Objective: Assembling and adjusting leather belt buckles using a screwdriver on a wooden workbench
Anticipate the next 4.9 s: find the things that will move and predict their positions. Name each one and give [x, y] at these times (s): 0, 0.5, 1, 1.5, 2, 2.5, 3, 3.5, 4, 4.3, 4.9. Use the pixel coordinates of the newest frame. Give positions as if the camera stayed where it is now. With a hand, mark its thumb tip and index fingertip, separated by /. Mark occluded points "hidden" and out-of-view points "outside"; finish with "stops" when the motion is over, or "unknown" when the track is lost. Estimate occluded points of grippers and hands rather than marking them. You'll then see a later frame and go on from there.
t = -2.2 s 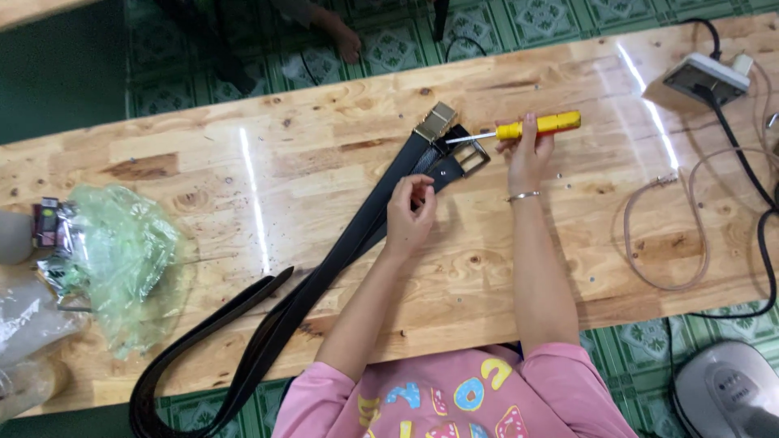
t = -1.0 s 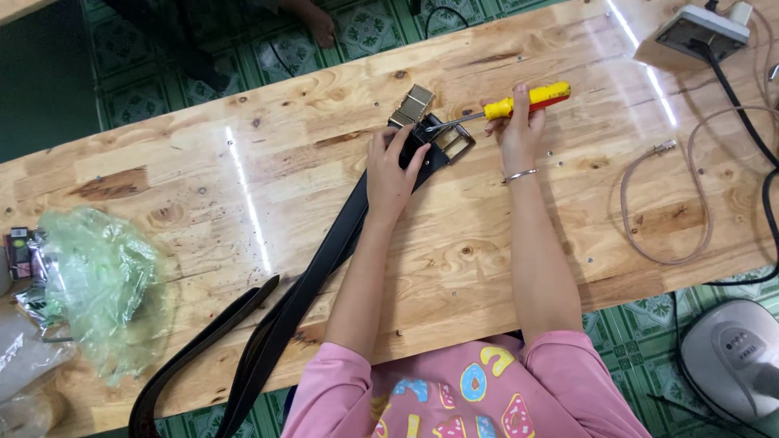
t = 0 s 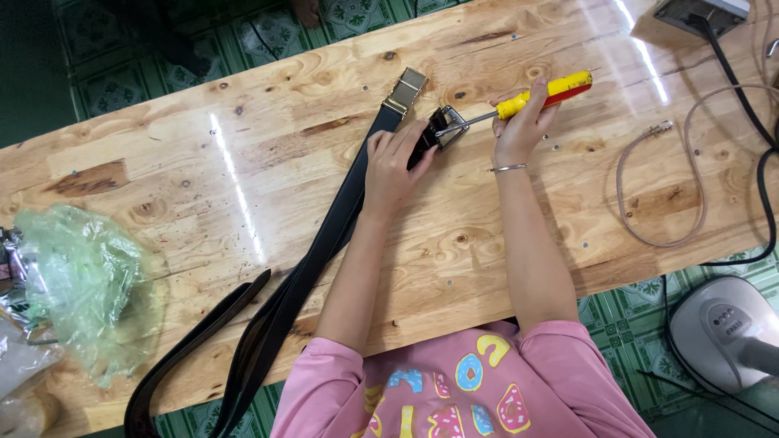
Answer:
yellow and red screwdriver: [523, 103] [514, 104] [508, 98] [487, 110] [523, 108] [510, 104] [454, 132] [459, 125] [474, 120] [472, 120] [517, 108]
black belt with black buckle: [420, 146] [420, 146] [420, 145] [433, 143] [418, 140] [406, 130] [405, 126] [410, 128] [409, 128] [411, 124] [405, 129]
left hand: [433, 145]/[427, 122] [436, 147]/[429, 126] [437, 147]/[430, 127] [440, 148]/[437, 127] [428, 145]/[418, 122] [399, 132]/[405, 109] [402, 131]/[403, 106] [409, 133]/[414, 129] [424, 131]/[409, 107] [416, 136]/[406, 109] [392, 121]/[375, 100]
right hand: [544, 81]/[536, 88] [531, 81]/[510, 98] [522, 74]/[498, 97] [498, 84]/[489, 81] [532, 75]/[516, 78] [517, 73]/[504, 78] [428, 115]/[439, 118] [425, 115]/[448, 114] [444, 104]/[462, 104] [445, 103]/[459, 104] [552, 72]/[510, 98]

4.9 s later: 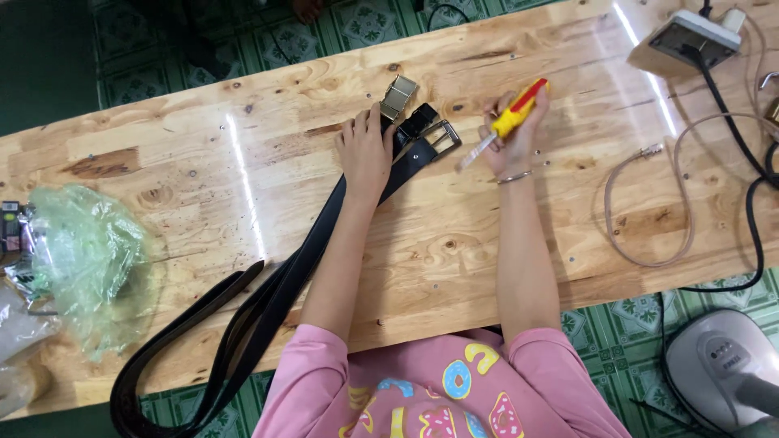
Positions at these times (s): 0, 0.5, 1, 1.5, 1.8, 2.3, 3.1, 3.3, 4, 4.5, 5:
yellow and red screwdriver: [509, 119] [505, 105] [482, 168] [477, 168] [477, 168] [483, 150] [495, 147] stops
black belt with gold buckle: [318, 243] [317, 254] [318, 240] [315, 230] [315, 230] [311, 231] [315, 228] [314, 227] [319, 223] stops
left hand: [391, 126]/[377, 105] [408, 137]/[398, 109] [412, 137]/[394, 115] [413, 135]/[403, 112] [413, 134]/[403, 114] [409, 131]/[398, 109] [415, 126]/[401, 107] [413, 126]/[401, 104] [415, 129]/[401, 105] stops
right hand: [542, 87]/[502, 110] [525, 88]/[505, 78] [471, 156]/[473, 144] [468, 156]/[470, 147] [468, 158]/[470, 149] [481, 134]/[480, 128] [502, 129]/[484, 130] [500, 132]/[481, 133] stops

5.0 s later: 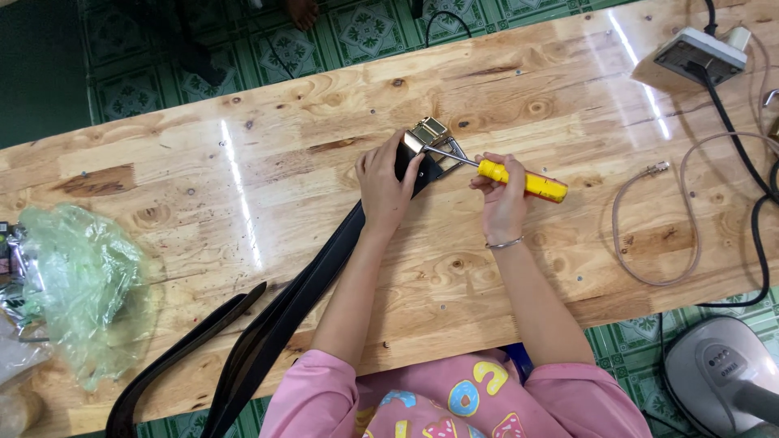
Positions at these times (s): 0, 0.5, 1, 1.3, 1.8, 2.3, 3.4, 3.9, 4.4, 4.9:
yellow and red screwdriver: [504, 174] [491, 176] [493, 180] [496, 180] [493, 180] [494, 176] [508, 176] [489, 196] [468, 207] [479, 199]
left hand: [424, 157]/[404, 132] [415, 149]/[394, 128] [419, 151]/[398, 128] [423, 153]/[404, 130] [423, 154]/[404, 128] [420, 155]/[403, 126] [425, 162]/[400, 153] [424, 162]/[403, 158] [425, 158]/[410, 152] [423, 156]/[418, 133]
right hand: [508, 159]/[488, 157] [481, 162]/[479, 158] [484, 165]/[474, 155] [493, 166]/[478, 156] [494, 165]/[478, 156] [492, 163]/[477, 156] [499, 159]/[483, 152] [466, 171]/[454, 173] [440, 182]/[432, 177] [455, 172]/[444, 173]

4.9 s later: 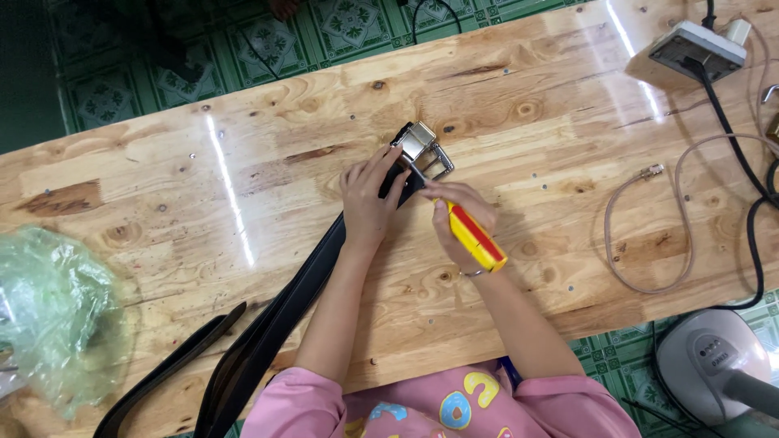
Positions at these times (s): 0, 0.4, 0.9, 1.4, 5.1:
yellow and red screwdriver: [464, 224] [512, 191] [521, 188] [526, 180] [513, 170]
left hand: [406, 171]/[399, 148] [408, 174]/[403, 148] [406, 169]/[403, 146] [409, 172]/[408, 151] [357, 419]/[353, 387]
right hand: [437, 196]/[426, 196] [499, 170]/[488, 170] [513, 167]/[500, 164] [520, 161]/[506, 156] [498, 149]/[496, 150]

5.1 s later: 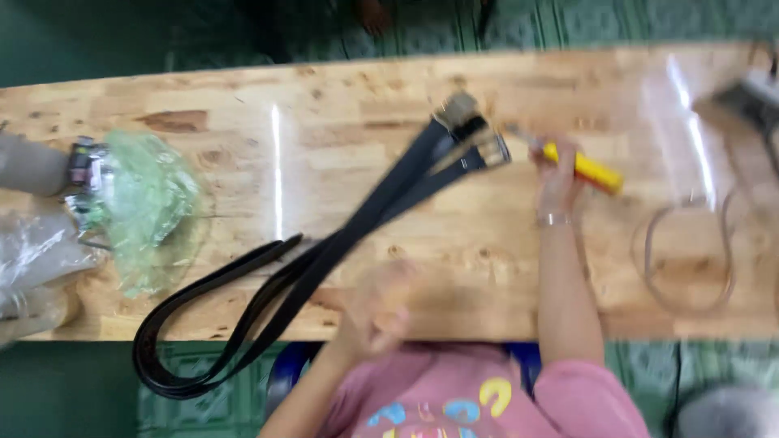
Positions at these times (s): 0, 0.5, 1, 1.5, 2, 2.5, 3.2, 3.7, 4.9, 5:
yellow and red screwdriver: [570, 161] [569, 171] [568, 180] [566, 155] [568, 165] [563, 162] [555, 175] [564, 176] [558, 177] [554, 169]
black belt with silver pin buckle: [461, 167] [461, 167] [461, 167] [461, 167] [461, 167] [461, 167] [461, 167] [461, 167] [452, 139] [453, 139]
left hand: [401, 316]/[405, 283] [418, 340]/[436, 281] [398, 320]/[421, 297] [408, 309]/[432, 284] [421, 266]/[429, 242] [412, 270]/[417, 236] [400, 254]/[408, 232] [425, 195]/[414, 152] [434, 157]/[431, 134] [432, 157]/[431, 134]

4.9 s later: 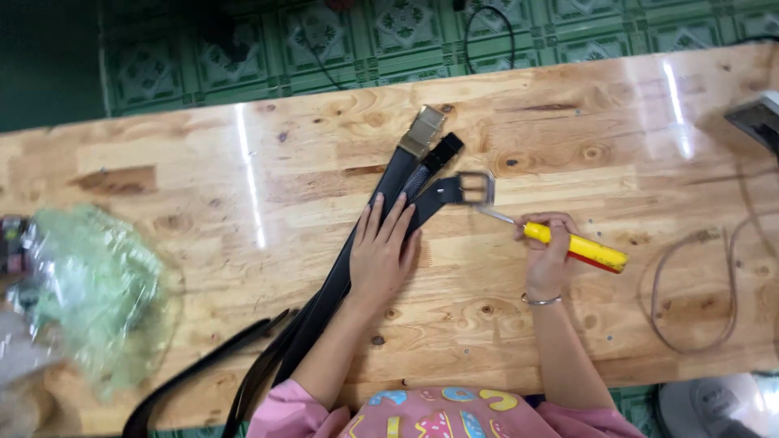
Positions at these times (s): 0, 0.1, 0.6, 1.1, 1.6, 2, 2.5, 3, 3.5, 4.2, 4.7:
yellow and red screwdriver: [557, 240] [554, 235] [540, 248] [495, 245] [510, 239] [543, 241] [552, 244] [516, 257] [520, 250] stops
left hand: [421, 232]/[415, 206] [419, 233]/[415, 207] [449, 247]/[448, 207] [452, 242]/[447, 200] [463, 232]/[457, 189] [460, 214]/[458, 185] [458, 204]/[457, 187] [455, 200]/[458, 188] stops
right hand: [554, 221]/[537, 222] [551, 219]/[538, 213] [521, 224]/[515, 223] [479, 226]/[475, 217] [493, 221]/[492, 206] [526, 218]/[532, 199] [542, 227]/[546, 201] [495, 244]/[514, 208] [501, 231]/[504, 204] [508, 230]/[512, 208] [509, 232]/[515, 210]

